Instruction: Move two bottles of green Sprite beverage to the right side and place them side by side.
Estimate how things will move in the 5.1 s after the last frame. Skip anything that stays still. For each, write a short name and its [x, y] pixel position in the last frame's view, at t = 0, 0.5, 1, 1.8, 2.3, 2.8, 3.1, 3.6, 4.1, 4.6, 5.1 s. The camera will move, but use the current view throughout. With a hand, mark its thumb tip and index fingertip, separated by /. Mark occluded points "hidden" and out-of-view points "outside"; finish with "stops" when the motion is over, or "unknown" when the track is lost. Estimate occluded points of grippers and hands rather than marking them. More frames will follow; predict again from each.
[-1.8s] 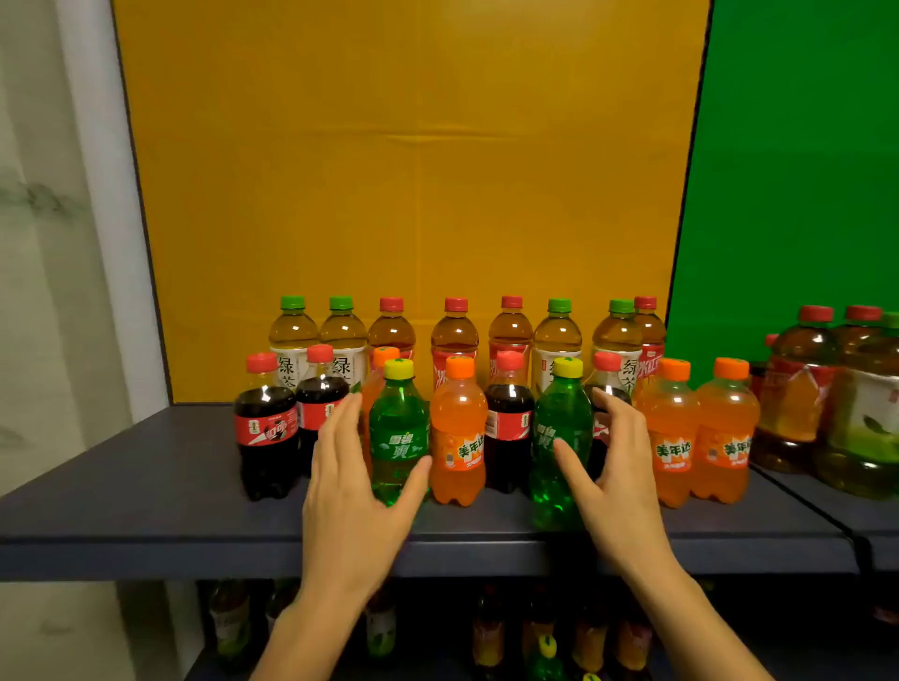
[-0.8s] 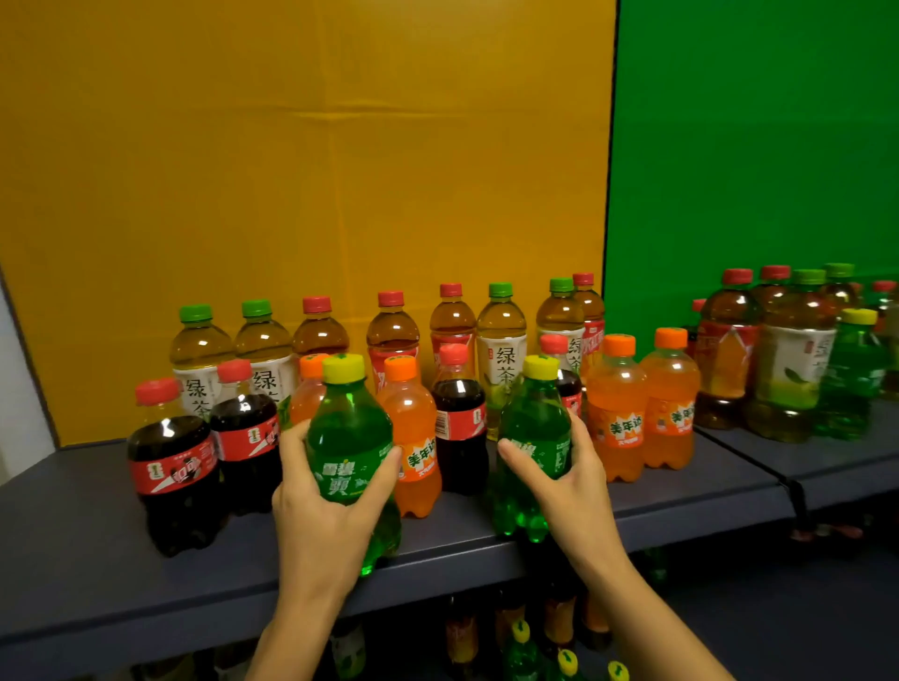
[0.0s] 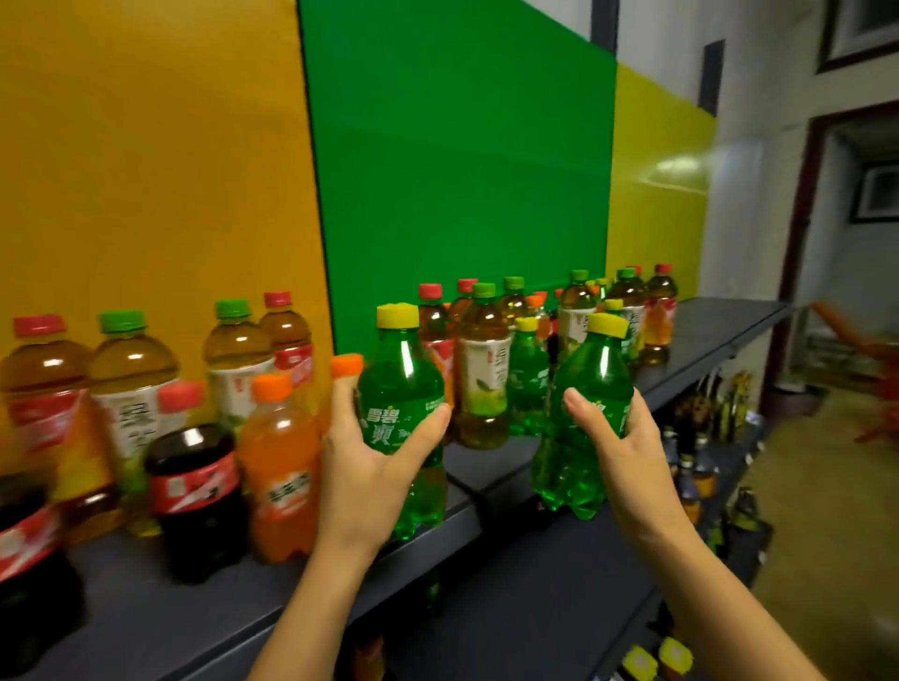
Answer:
small green Sprite bottle: [403, 418] [589, 363] [674, 331] [699, 303] [638, 310] [606, 317] [602, 317] stops
small green Sprite bottle: [587, 417] [712, 361] [746, 329] [717, 294] [655, 304] [634, 309] [628, 309] stops
left hand: [449, 419]/[408, 372] [626, 360]/[592, 335] [703, 326]/[674, 308] [720, 298]/[696, 285] [657, 306]/[634, 298] [626, 318]/[600, 310] [620, 319]/[599, 311] [636, 321]/[614, 305] [691, 322]/[683, 324] [583, 370]/[568, 354] [536, 382]/[505, 365]
right hand: [571, 396]/[574, 365] [699, 347]/[703, 329] [735, 318]/[737, 308] [706, 288]/[704, 279] [651, 300]/[640, 290] [634, 315]/[624, 296] [627, 315]/[622, 302] [643, 311]/[640, 294] [699, 306]/[701, 300] [643, 351]/[635, 309] [603, 367]/[617, 319]

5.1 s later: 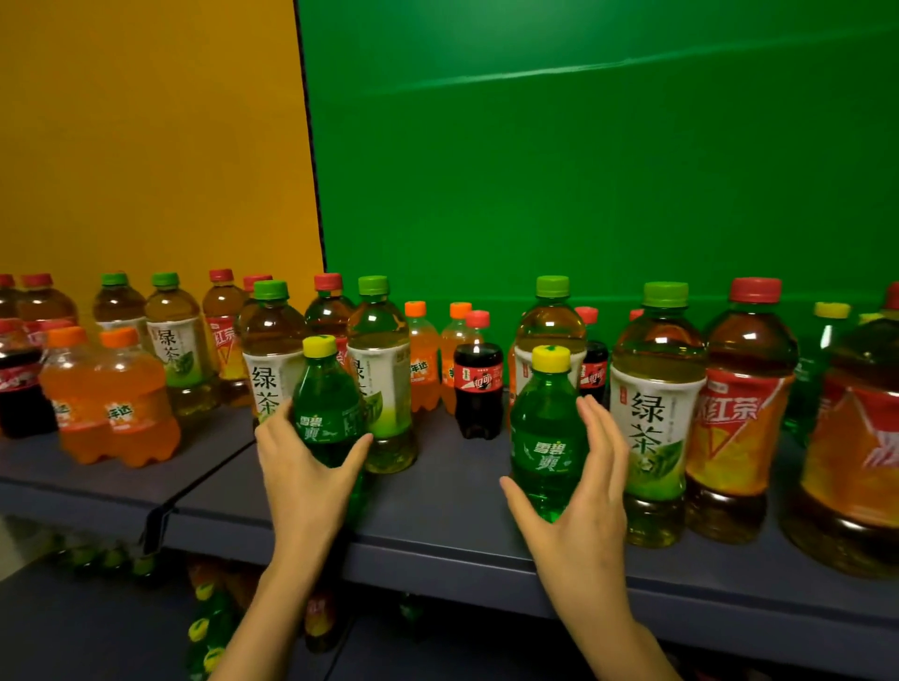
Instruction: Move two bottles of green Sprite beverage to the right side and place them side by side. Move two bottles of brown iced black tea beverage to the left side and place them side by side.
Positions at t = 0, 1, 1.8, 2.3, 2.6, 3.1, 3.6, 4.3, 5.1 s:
small green Sprite bottle: [329, 425] [584, 376] outside outside outside outside outside stops
small green Sprite bottle: [549, 441] [827, 416] outside outside outside outside stops
red-capped iced black tea bottle: [739, 410] [739, 410] [739, 410] [739, 410] [739, 410] [739, 410] [739, 410] [739, 410] [795, 422]
red-capped iced black tea bottle: [860, 435] [860, 435] [860, 435] [860, 435] [860, 435] [860, 435] [860, 435] [878, 430] outside
left hand: [369, 437]/[294, 393] [709, 411]/[597, 325] outside outside outside outside outside [875, 449]/[766, 379] [863, 461]/[779, 408]
right hand: [501, 474]/[573, 395] [769, 486]/[799, 374] outside outside outside outside outside [887, 475]/outside [868, 464]/[884, 401]

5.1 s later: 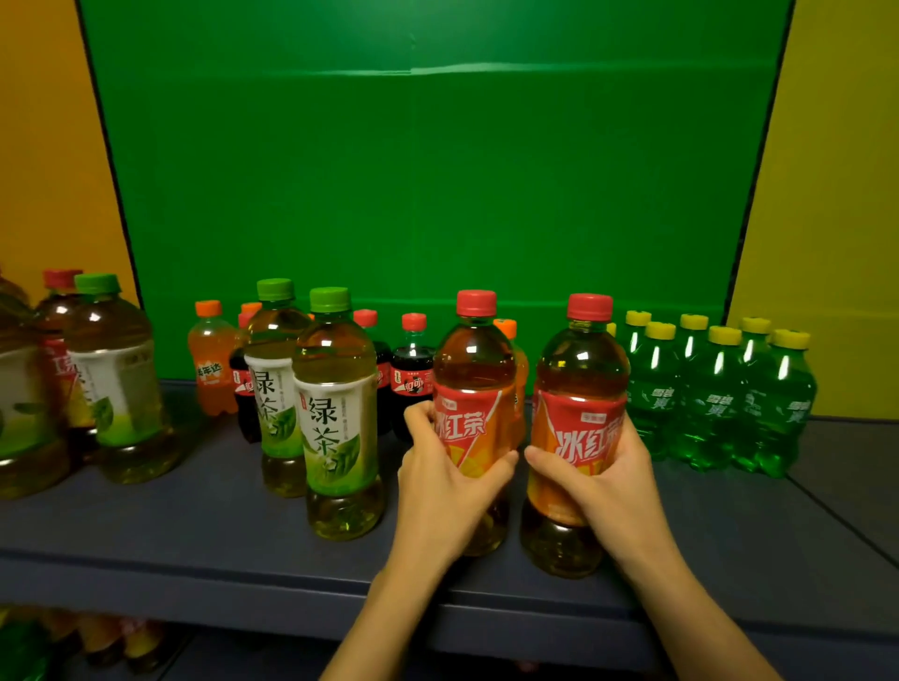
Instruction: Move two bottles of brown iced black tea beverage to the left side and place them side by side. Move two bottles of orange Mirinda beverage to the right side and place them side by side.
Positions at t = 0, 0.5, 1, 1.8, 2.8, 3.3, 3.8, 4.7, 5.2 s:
red-capped iced black tea bottle: [475, 421] [224, 489] outside outside outside outside outside outside outside
red-capped iced black tea bottle: [577, 435] [491, 439] [140, 478] outside outside outside outside stops
left hand: [522, 456]/[460, 408] [314, 509]/[237, 438] outside outside outside outside outside outside outside
right hand: [513, 459]/[553, 400] [457, 495]/[467, 406] [30, 551]/[117, 439] outside outside outside outside outside outside

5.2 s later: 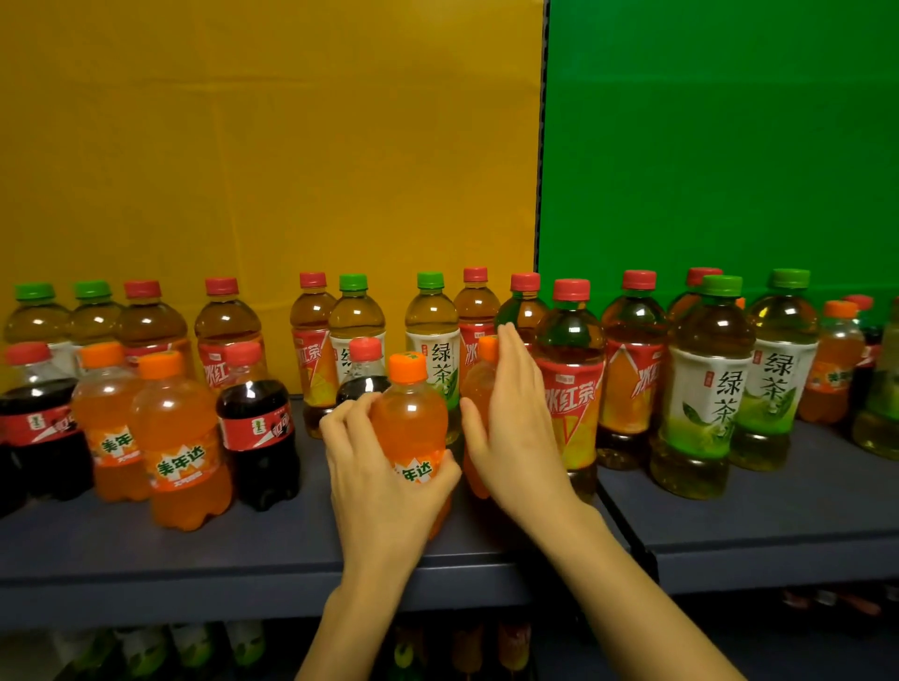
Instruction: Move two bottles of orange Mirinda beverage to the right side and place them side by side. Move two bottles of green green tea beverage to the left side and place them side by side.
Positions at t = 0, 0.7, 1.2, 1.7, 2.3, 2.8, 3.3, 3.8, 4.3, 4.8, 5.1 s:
small orange Mirinda bottle: [410, 444] [352, 465] [540, 438] outside outside outside outside outside outside outside hidden
small orange Mirinda bottle: [482, 417] [455, 419] [658, 452] outside outside outside outside outside outside outside hidden
left hand: [452, 457]/[384, 395] [413, 457]/[368, 416] [572, 444]/[539, 392] outside outside outside outside outside outside/[891, 356] outside outside
right hand: [464, 391]/[499, 314] [410, 436]/[458, 396] [616, 452]/[627, 409] outside outside outside outside outside outside outside outside

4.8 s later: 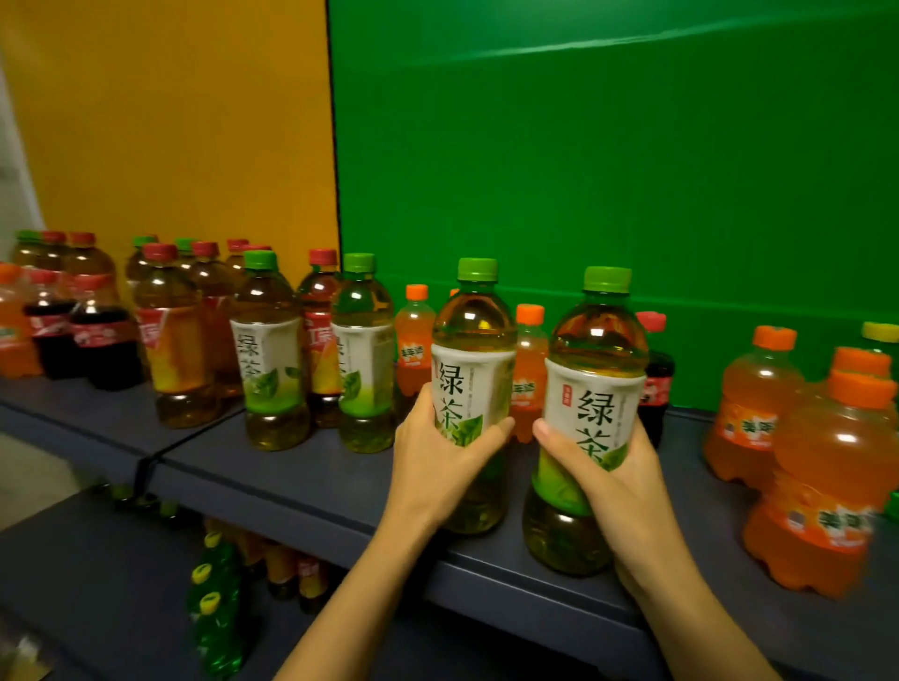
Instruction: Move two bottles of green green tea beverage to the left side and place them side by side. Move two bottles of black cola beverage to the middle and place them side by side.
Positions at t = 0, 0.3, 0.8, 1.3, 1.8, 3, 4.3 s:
green tea bottle with white label: [472, 393] [250, 381] outside outside outside outside outside
green tea bottle with white label: [590, 418] [419, 397] [98, 378] outside outside outside outside
left hand: [520, 426]/[477, 384] [302, 408]/[269, 363] outside outside outside outside outside
right hand: [541, 441]/[559, 386] [360, 425]/[399, 368] [7, 397]/[92, 354] outside outside outside outside/[1, 263]

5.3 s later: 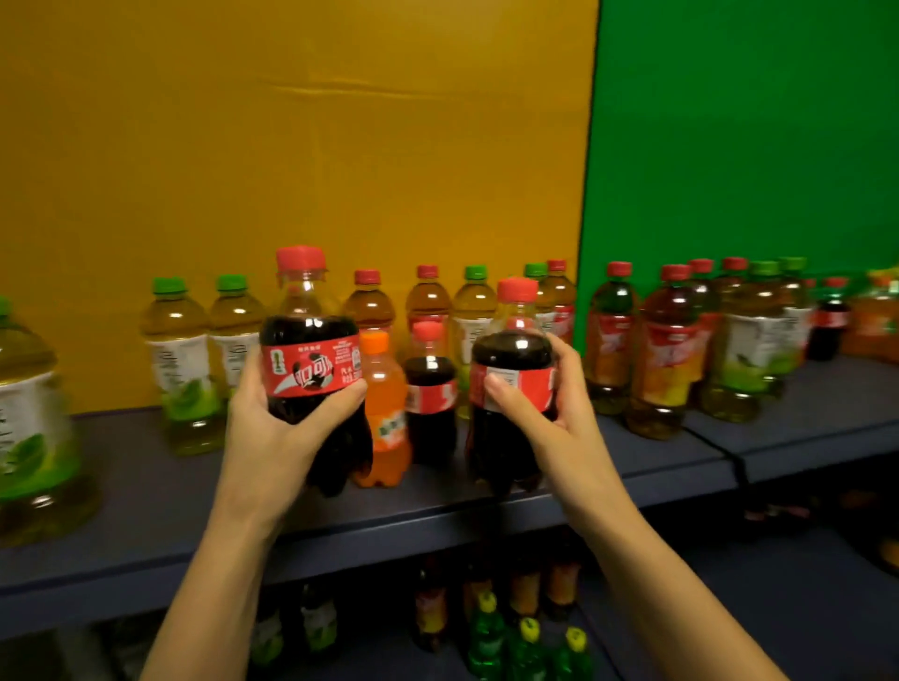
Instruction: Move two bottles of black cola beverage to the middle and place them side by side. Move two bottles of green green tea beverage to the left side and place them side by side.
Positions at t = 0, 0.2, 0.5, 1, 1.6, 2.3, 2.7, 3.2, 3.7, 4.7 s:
small cola bottle with red label: [315, 372] [489, 386] [693, 394] [857, 374] [861, 345] [830, 346] [844, 343] [844, 343] [844, 343] hidden
small cola bottle with red label: [513, 389] [682, 406] [884, 417] outside [895, 338] [841, 334] [841, 334] [841, 334] [841, 334] hidden
green tea bottle with white label: [747, 341] [747, 341] [747, 341] [747, 341] [747, 341] [747, 341] [747, 341] [729, 344] [794, 354] [386, 457]
green tea bottle with white label: [792, 323] [792, 323] [792, 323] [792, 323] [792, 323] [792, 323] [792, 323] [791, 325] [813, 335] [556, 374]
left hand: [378, 395]/[329, 341] [542, 408]/[497, 350] [756, 416]/[696, 365] outside/[867, 353] outside/[849, 326] [870, 349]/[800, 324] [834, 330]/[793, 315] [751, 355]/[710, 340] [814, 358]/[779, 336] [463, 430]/[354, 417]
right hand: [495, 386]/[516, 327] [671, 400]/[689, 344] [876, 405]/[893, 357] outside [885, 335]/[893, 307] [832, 330]/[824, 309] outside [753, 334]/[781, 287] [780, 348]/[785, 313] [522, 419]/[519, 345]

